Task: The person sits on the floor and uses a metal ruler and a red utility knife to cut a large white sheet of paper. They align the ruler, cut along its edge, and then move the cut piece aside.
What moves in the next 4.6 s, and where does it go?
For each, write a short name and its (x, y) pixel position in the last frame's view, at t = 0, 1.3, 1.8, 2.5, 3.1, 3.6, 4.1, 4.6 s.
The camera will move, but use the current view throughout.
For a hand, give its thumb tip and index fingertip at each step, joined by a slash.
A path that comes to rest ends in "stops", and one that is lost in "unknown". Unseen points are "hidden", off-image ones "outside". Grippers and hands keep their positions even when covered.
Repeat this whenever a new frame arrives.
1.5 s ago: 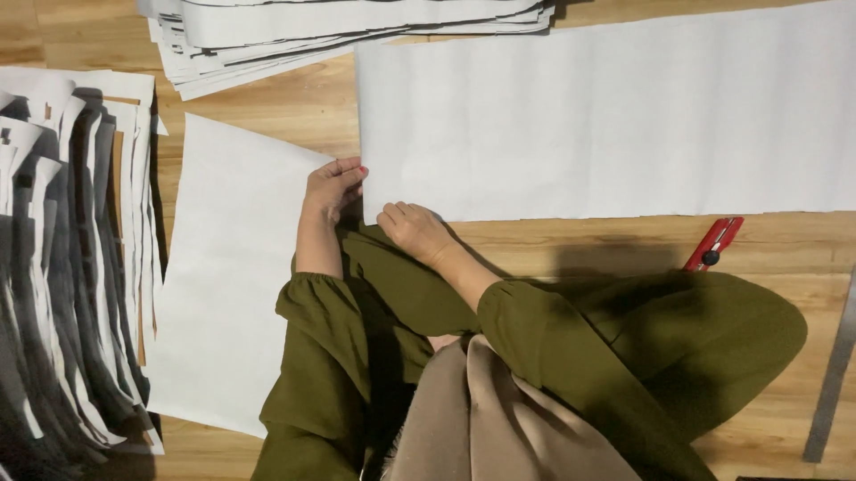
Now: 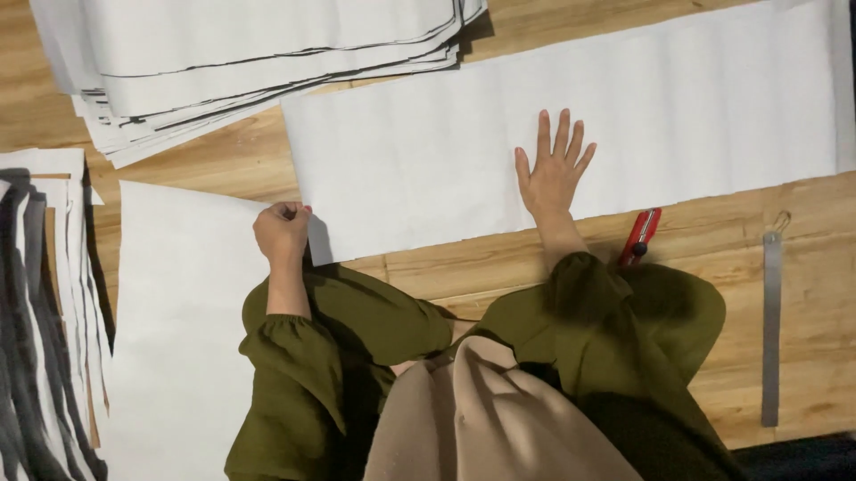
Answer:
white paper sheet: (181, 327) (164, 307) (408, 101) (498, 141) (479, 145) stops
long white paper strip: (575, 134) (540, 137) (705, 107) (714, 102) (676, 106) stops
left hand: (304, 213)/(301, 212) (299, 205)/(302, 203) (306, 212)/(312, 209) (311, 209)/(309, 204) (313, 210)/(312, 205) (311, 209)/(310, 204) (311, 209)/(310, 205) (305, 195)/(307, 204)
right hand: (517, 148)/(544, 115) (216, 175)/(220, 173) (606, 116)/(601, 112) (454, 246)/(441, 199) (348, 255)/(350, 247) (338, 254)/(345, 250) stops

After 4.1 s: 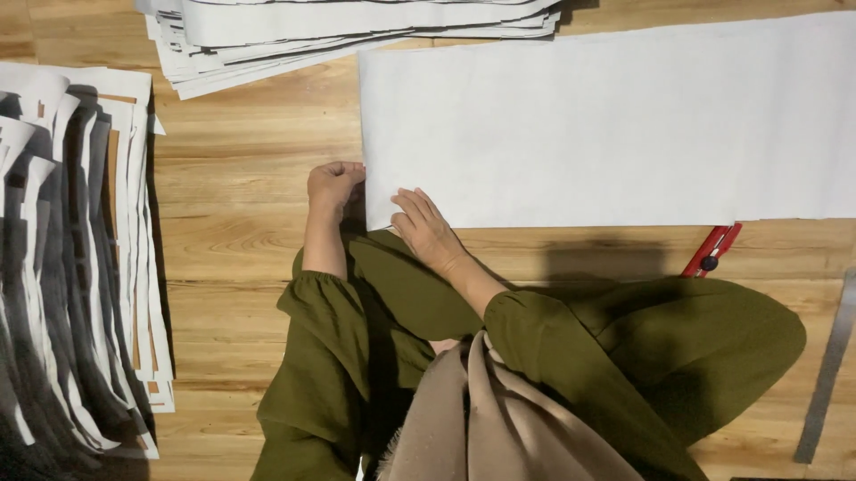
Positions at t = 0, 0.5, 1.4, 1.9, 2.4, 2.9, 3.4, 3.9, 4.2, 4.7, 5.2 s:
white paper sheet: (548, 132) (549, 131) (549, 131) (528, 146) (455, 157) (437, 161) stops
long white paper strip: (782, 120) (785, 120) (837, 120) (823, 142) (761, 147) (733, 138) (760, 122) (763, 119) stops
left hand: (365, 173)/(364, 169) (362, 159)/(362, 168) (366, 169)/(363, 171) (344, 167)/(341, 174) (281, 189)/(271, 192) (269, 199)/(262, 204) (267, 201)/(260, 208) stops
right hand: (391, 222)/(399, 221) (390, 224)/(399, 221) (616, 135)/(636, 103) (649, 169)/(681, 121) (583, 190)/(601, 138) (594, 156)/(612, 119) (614, 97)/(628, 51) (609, 99)/(622, 60) (609, 101)/(622, 62) (615, 72)/(619, 69) (613, 71)/(612, 68)

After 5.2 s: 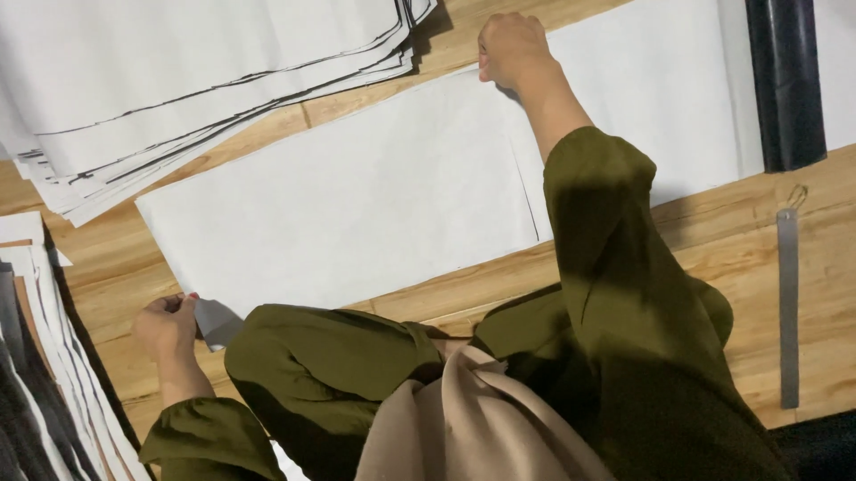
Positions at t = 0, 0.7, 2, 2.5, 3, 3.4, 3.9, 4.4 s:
metal ruler: (789, 309) (789, 309) (789, 309) (789, 309) (783, 304) (771, 319) (787, 188) (502, 173)
long white paper strip: (635, 100) (632, 108) (610, 120) stops
left hand: (191, 297)/(187, 306) (191, 296)/(187, 304) (223, 248)/(145, 243) (466, 213)/(464, 150) (466, 212)/(462, 153) (465, 212)/(463, 145) (466, 213)/(464, 145) (454, 213)/(463, 143)
right hand: (491, 77)/(488, 76) (499, 73)/(492, 77) (471, 157)/(487, 71) (476, 158)/(490, 73) (770, 307)/(800, 307) (758, 319)/(775, 333) (783, 180)/(821, 187) (523, 194)/(523, 171)

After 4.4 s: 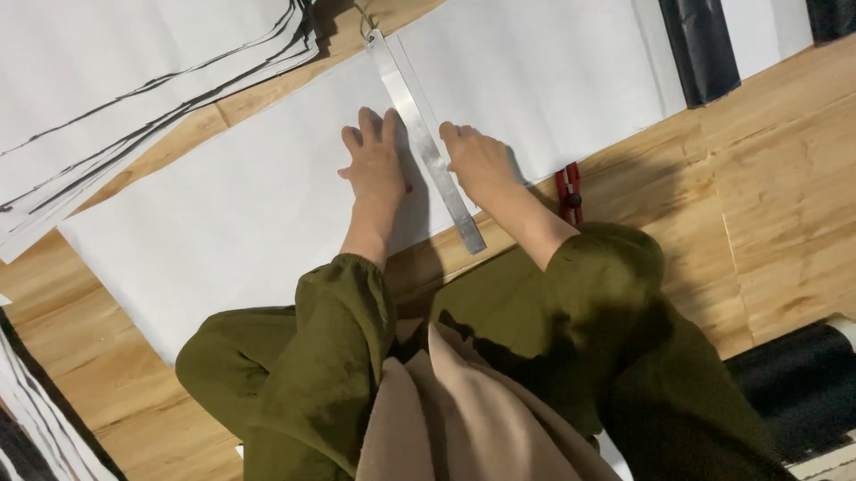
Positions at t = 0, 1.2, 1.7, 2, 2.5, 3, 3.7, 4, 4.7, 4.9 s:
metal ruler: (427, 143) (433, 131) (437, 130) (434, 133) (420, 142) (418, 140) (422, 139) (428, 138) (438, 130) (438, 128)
white paper sheet: (267, 200) (286, 184) (289, 183) (286, 183) (296, 203) (298, 201) (293, 208) (278, 206) (267, 202) (265, 201)
left hand: (393, 192)/(389, 119) (447, 175)/(415, 107) (450, 174)/(417, 100) (439, 173)/(401, 101) (145, 284)/(112, 287) (138, 293)/(130, 296) (139, 294)/(137, 300) (134, 299)/(126, 317) stops
right hand: (456, 162)/(451, 138) (461, 169)/(451, 125) (464, 166)/(451, 125) (463, 166)/(451, 125) (442, 161)/(447, 134) (445, 163)/(451, 133) (444, 165)/(450, 133) (431, 172)/(449, 135) (436, 158)/(461, 156) (436, 159)/(460, 157)

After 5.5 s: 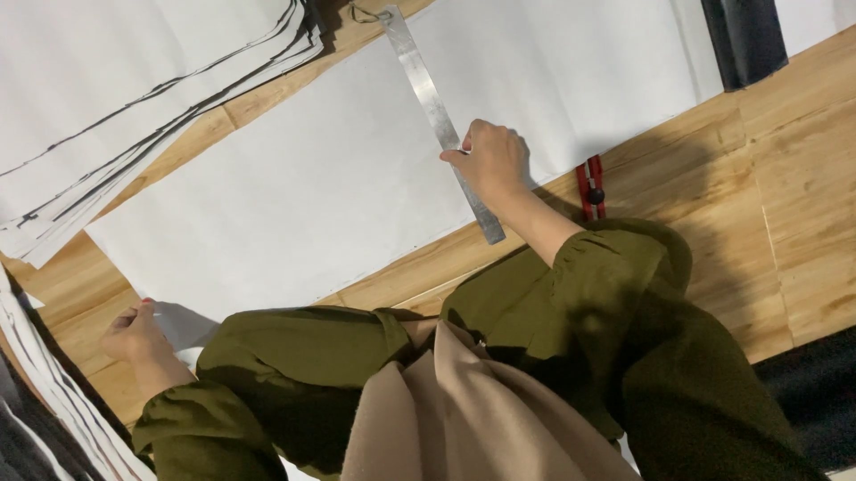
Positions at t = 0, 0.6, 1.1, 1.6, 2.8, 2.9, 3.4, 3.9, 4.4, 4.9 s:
red utility knife: (591, 188) (591, 188) (591, 188) (588, 188) (715, 85) (615, 89) (498, 103) (494, 106) (441, 75) (431, 74)
left hand: (149, 302)/(142, 315) (402, 163)/(368, 105) (460, 184)/(433, 104) (461, 181)/(436, 104) (462, 178)/(427, 95) (461, 179)/(426, 96) (461, 182)/(425, 96) (464, 183)/(422, 85) stops
right hand: (442, 155)/(469, 153) (444, 153)/(466, 150) (442, 156)/(465, 150) (580, 202)/(632, 211) (735, 82)/(690, 90) (630, 73)/(591, 91) (513, 122)/(485, 106) (504, 145)/(518, 134) (458, 103)/(438, 48) (445, 97)/(423, 44)

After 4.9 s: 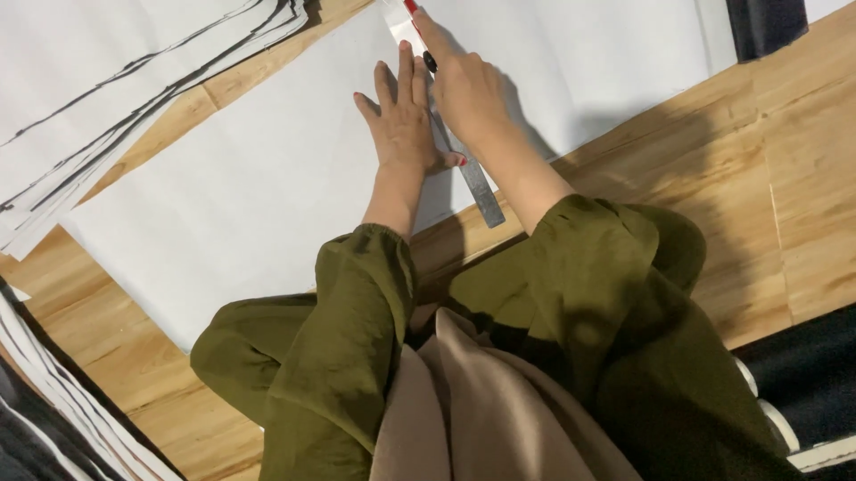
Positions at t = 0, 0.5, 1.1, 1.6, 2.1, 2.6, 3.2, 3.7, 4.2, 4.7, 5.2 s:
red utility knife: (427, 44) (444, 89) (506, 222) (520, 241) (433, 44) (426, 44) (512, 234) (504, 172) (423, 38) (468, 137) (521, 241)
right hand: (442, 69)/(418, 10) (465, 131)/(440, 63) (529, 252)/(503, 196) (536, 268)/(515, 217) (458, 77)/(433, 14) (452, 75)/(421, 15) (533, 261)/(508, 206) (527, 200)/(499, 146) (449, 72)/(420, 13) (479, 171)/(465, 112) (540, 258)/(517, 209)

